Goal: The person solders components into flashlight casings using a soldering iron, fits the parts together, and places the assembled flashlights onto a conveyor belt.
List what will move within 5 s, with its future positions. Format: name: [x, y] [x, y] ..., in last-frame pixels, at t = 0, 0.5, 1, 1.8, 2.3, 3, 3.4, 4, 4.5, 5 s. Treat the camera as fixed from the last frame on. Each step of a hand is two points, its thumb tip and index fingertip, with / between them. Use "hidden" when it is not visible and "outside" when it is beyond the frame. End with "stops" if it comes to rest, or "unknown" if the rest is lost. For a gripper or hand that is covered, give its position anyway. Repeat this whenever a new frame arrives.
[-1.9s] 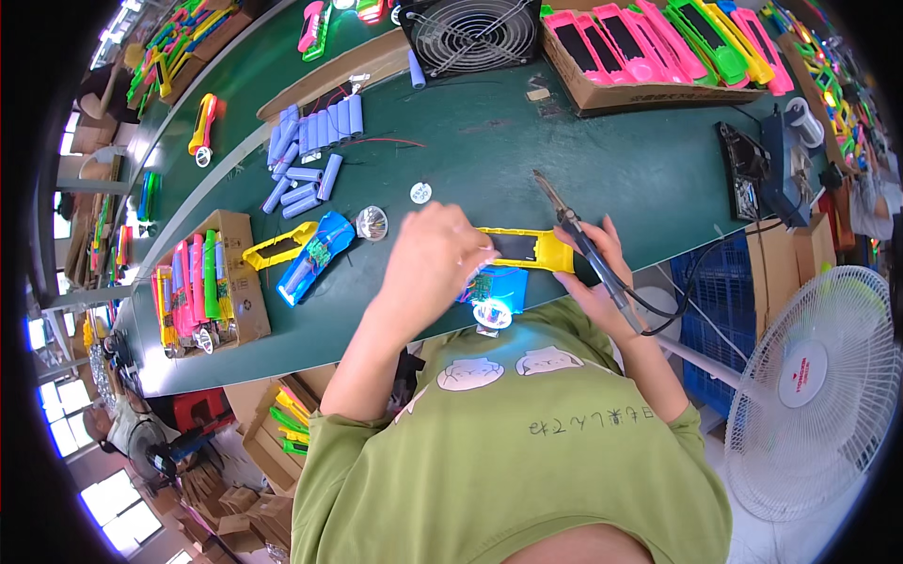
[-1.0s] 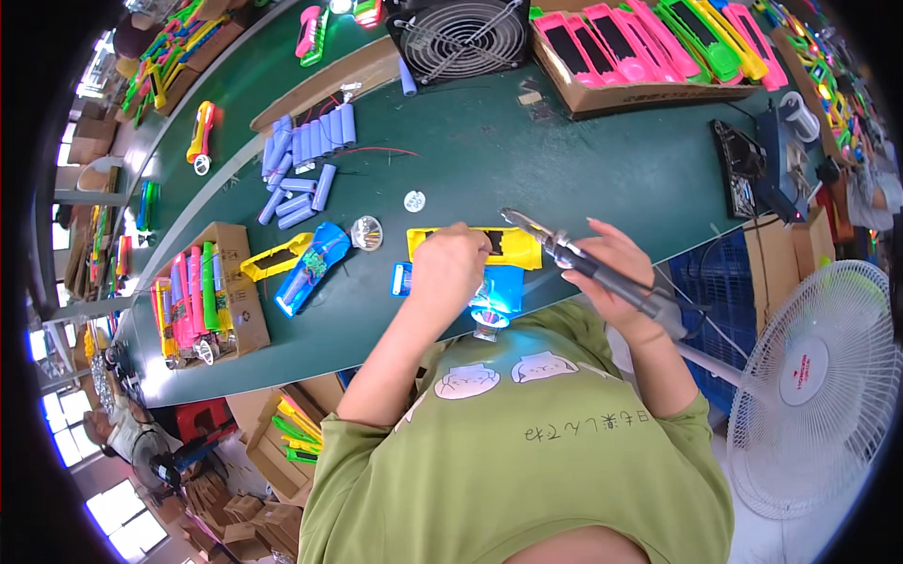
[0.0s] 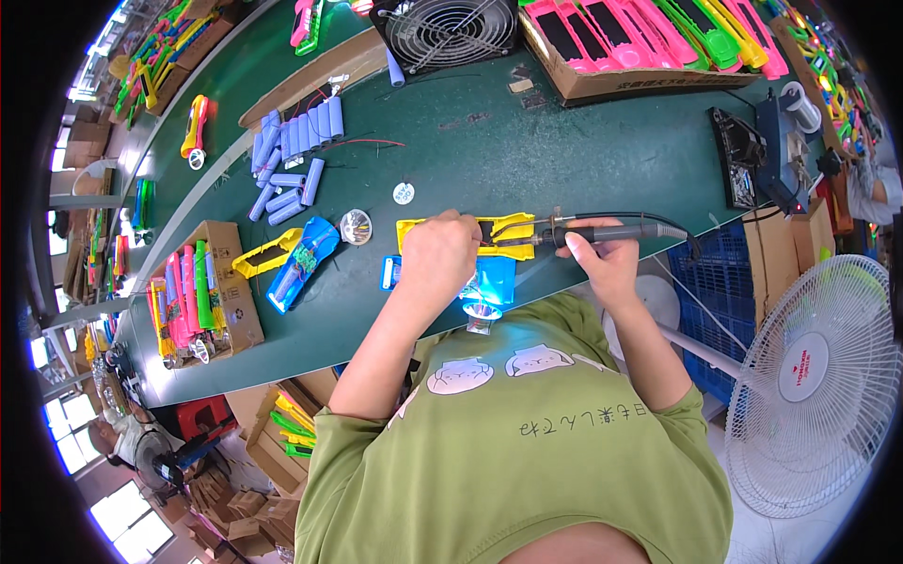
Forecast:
soldering iron: [581, 234] [555, 259] [545, 259] [654, 224] [648, 230] [749, 62] [741, 109] [603, 219] [587, 268] [573, 260]
yellow flashlight casing half: [474, 237] [474, 234] [466, 237] [338, 16] [277, 41] [298, 28] stops
blue flashlight body with battery: [471, 279] [471, 279] [461, 271] [352, 34] [294, 48] [305, 38] stops
blue flashlight body with battery: [303, 264] [303, 264] [303, 264] [303, 264] [303, 264] [303, 264] [309, 263] [455, 275] [451, 291] [460, 290]
green flashlight casing half: [697, 27] [697, 27] [697, 27] [697, 27] [697, 27] [696, 20] [671, 48] [524, 202] [527, 214] [503, 221]
left hand: [470, 239]/[469, 238] [471, 236]/[470, 237] [426, 303]/[436, 222] [309, 72]/[275, 51] [292, 64]/[261, 69] [256, 276]/[248, 274] [314, 293]/[291, 262] [437, 297]/[443, 254] [495, 293]/[499, 287] [457, 267]/[459, 259]
right hand: [568, 238]/[571, 224] [523, 289]/[551, 238] [514, 292]/[529, 234] [642, 222]/[653, 206] [640, 224]/[648, 210] [734, 44]/[731, 18] [719, 85]/[725, 67] [584, 215]/[588, 190] [578, 259]/[578, 246] [556, 256]/[552, 237]

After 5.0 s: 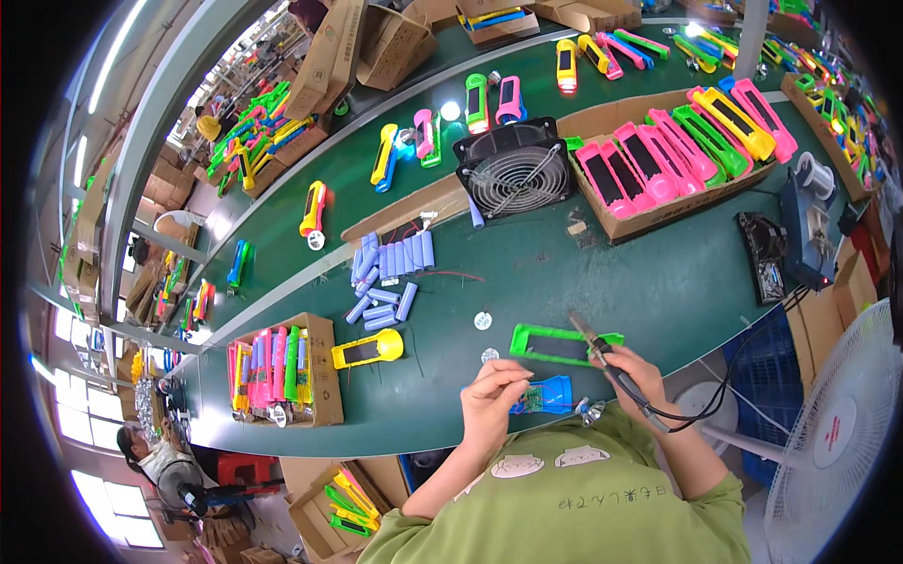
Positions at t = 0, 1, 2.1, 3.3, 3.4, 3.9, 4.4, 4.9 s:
soldering iron: [621, 376] [602, 356] [600, 360] [626, 365] [624, 365] [601, 370] [602, 369] [653, 366]
green flashlight casing half: [564, 345] [546, 364] [549, 367] [560, 367] [559, 367] [540, 368] stops
left hand: [524, 383]/[526, 377] [502, 365]/[503, 364] [506, 367]/[508, 368] [541, 401]/[554, 391] [541, 402]/[557, 391] [556, 376]/[553, 372] [547, 374]/[549, 369] [549, 373]/[550, 370]
right hand: [607, 374]/[603, 358] [601, 354]/[600, 346] [596, 362]/[596, 350] [605, 383]/[615, 345] [604, 383]/[614, 346] [586, 384]/[591, 350] [588, 383]/[591, 348] [630, 370]/[637, 350]

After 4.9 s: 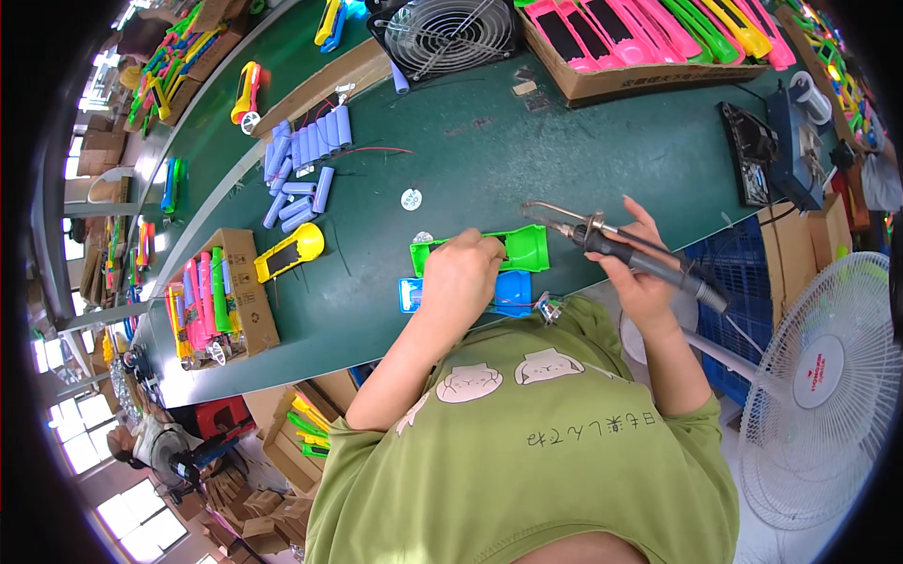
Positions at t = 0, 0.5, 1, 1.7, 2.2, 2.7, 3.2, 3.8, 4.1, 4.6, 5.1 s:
soldering iron: [624, 254] [597, 246] [597, 246] [543, 274] [539, 273] [540, 271] [540, 273] [561, 247] [629, 256] [692, 238] [792, 29]
blue flashlight body with battery: [473, 295] [473, 295] [473, 295] [473, 295] [473, 295] [473, 295] [473, 295] [477, 272] [483, 285] [323, 22] [337, 33]
green flashlight casing half: [483, 250] [483, 249] [483, 249] [483, 248] [481, 248] [481, 247] [481, 249] [477, 234] [477, 262] [307, 12] [324, 25]
left hand: [495, 257]/[496, 253] [495, 257]/[495, 253] [495, 255]/[496, 254] [495, 255]/[496, 251] [497, 256]/[496, 250] [492, 253]/[489, 250] [492, 251]/[485, 250] [440, 308]/[438, 217] [445, 299]/[427, 276] [307, 59]/[274, 58] [333, 57]/[311, 48]
right hand: [595, 256]/[604, 231] [591, 249]/[592, 234] [592, 248]/[591, 236] [520, 318]/[531, 246] [521, 319]/[530, 250] [521, 318]/[530, 249] [521, 319]/[531, 250] [530, 292]/[545, 220] [596, 268]/[618, 235] [680, 225]/[687, 211] [790, 47]/[795, 28]

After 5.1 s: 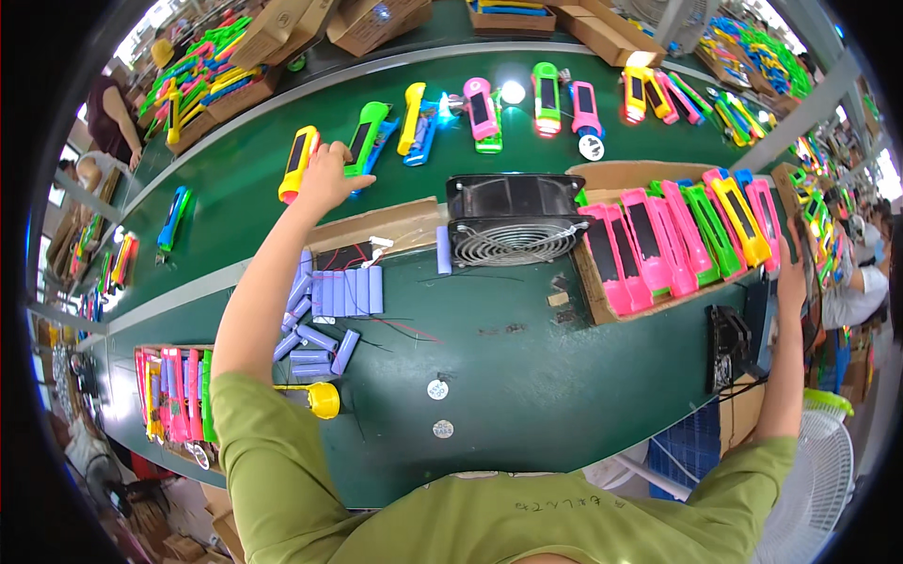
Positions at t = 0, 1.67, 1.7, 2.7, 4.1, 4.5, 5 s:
soldering iron: [790, 226] [776, 275] [770, 276] [600, 384] [543, 457] [555, 451] [537, 440]
blue flashlight body with battery: [374, 152] [410, 249] stops
green flashlight casing half: [364, 138] [389, 158] stops
yellow flashlight casing half: hidden [730, 277] [722, 283] [505, 428] [494, 445] [486, 451] [487, 443]
blue flashlight casing half: hidden hidden hidden [480, 392] [469, 366] stops
pink flashlight casing half: hidden [756, 265] [747, 273] [543, 403] [529, 406] stops
pink flashlight casing half: hidden [770, 254] [762, 260] [552, 390] [539, 367] stops
left hand: [366, 182]/[345, 161] [161, 346]/[143, 323] [157, 346]/[139, 320] [445, 424]/[451, 409] [444, 445]/[446, 438] stops
right hand: [783, 244]/[793, 225] [743, 256]/[787, 228] [738, 266]/[783, 237] [566, 393]/[592, 374] [543, 463]/[538, 458] [546, 456]/[546, 443] [526, 442]/[524, 432]

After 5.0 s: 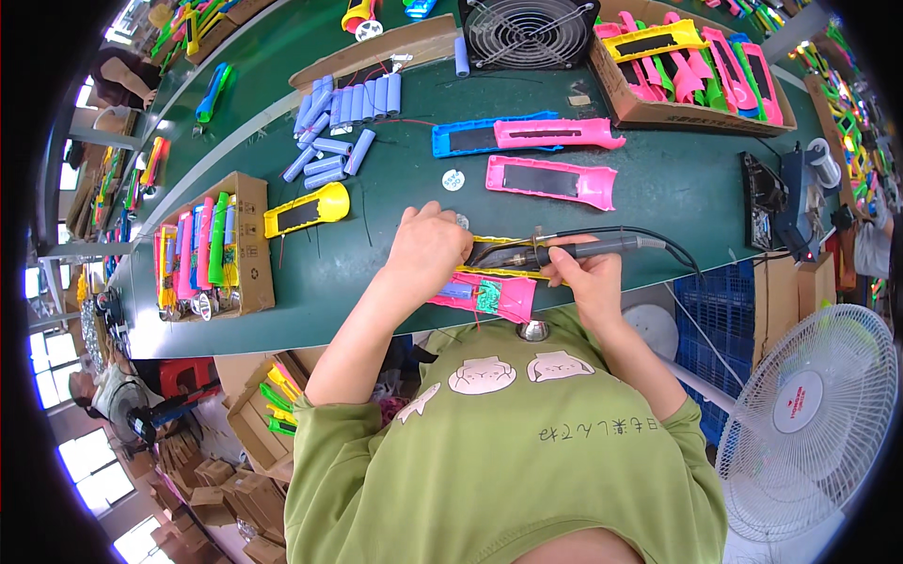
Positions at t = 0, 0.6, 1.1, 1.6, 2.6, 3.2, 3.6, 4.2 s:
soldering iron: [564, 252] [559, 257] [596, 266] [594, 279] [585, 277] [627, 259] [604, 252] [597, 249]
yellow flashlight casing half: [508, 255] [506, 257] [512, 256] [514, 260] [512, 264] [489, 245] stops
left hand: [457, 256]/[457, 256] [457, 255]/[457, 258] [454, 253]/[454, 255] [452, 255]/[454, 258] [506, 302]/[517, 292] [493, 248]/[491, 247] stops
right hand: [552, 253]/[550, 243] [542, 259]/[541, 247] [572, 272]/[578, 252] [569, 289]/[592, 259] [563, 289]/[582, 260] [596, 262]/[607, 237] [593, 255]/[595, 241] [583, 251]/[583, 242]

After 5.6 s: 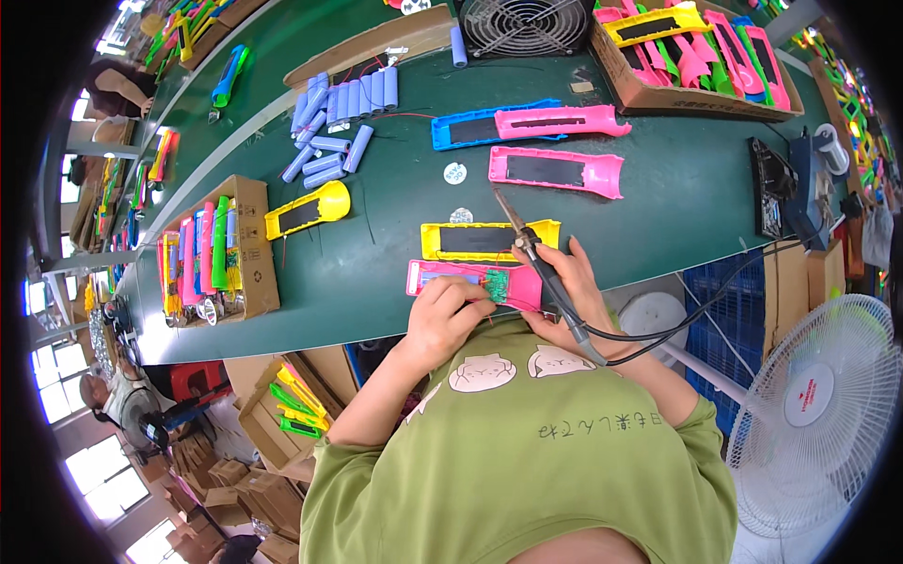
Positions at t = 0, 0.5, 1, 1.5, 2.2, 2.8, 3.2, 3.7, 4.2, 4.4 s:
soldering iron: [547, 276] [549, 279] [612, 301] [610, 281] [620, 280] [624, 285] [617, 286] [620, 288] [614, 289] [622, 291]
yellow flashlight casing half: [488, 240] [491, 243] [496, 211] stops
pink flashlight body with battery: [476, 283] [480, 283] [491, 255] stops
left hand: [480, 315]/[488, 302] [491, 305]/[499, 296] [499, 271]/[495, 267] [497, 271]/[493, 266] [494, 268]/[492, 264] [451, 307]/[470, 291] [434, 287]/[438, 264] [451, 297]/[467, 278] [450, 301]/[468, 285] [430, 303]/[442, 294]
right hand: [530, 314]/[539, 250] [541, 307]/[540, 247] [581, 305]/[594, 283] [589, 285]/[599, 265] [596, 283]/[604, 261] [604, 289]/[611, 268] [598, 290]/[604, 266] [596, 289]/[603, 272] stops

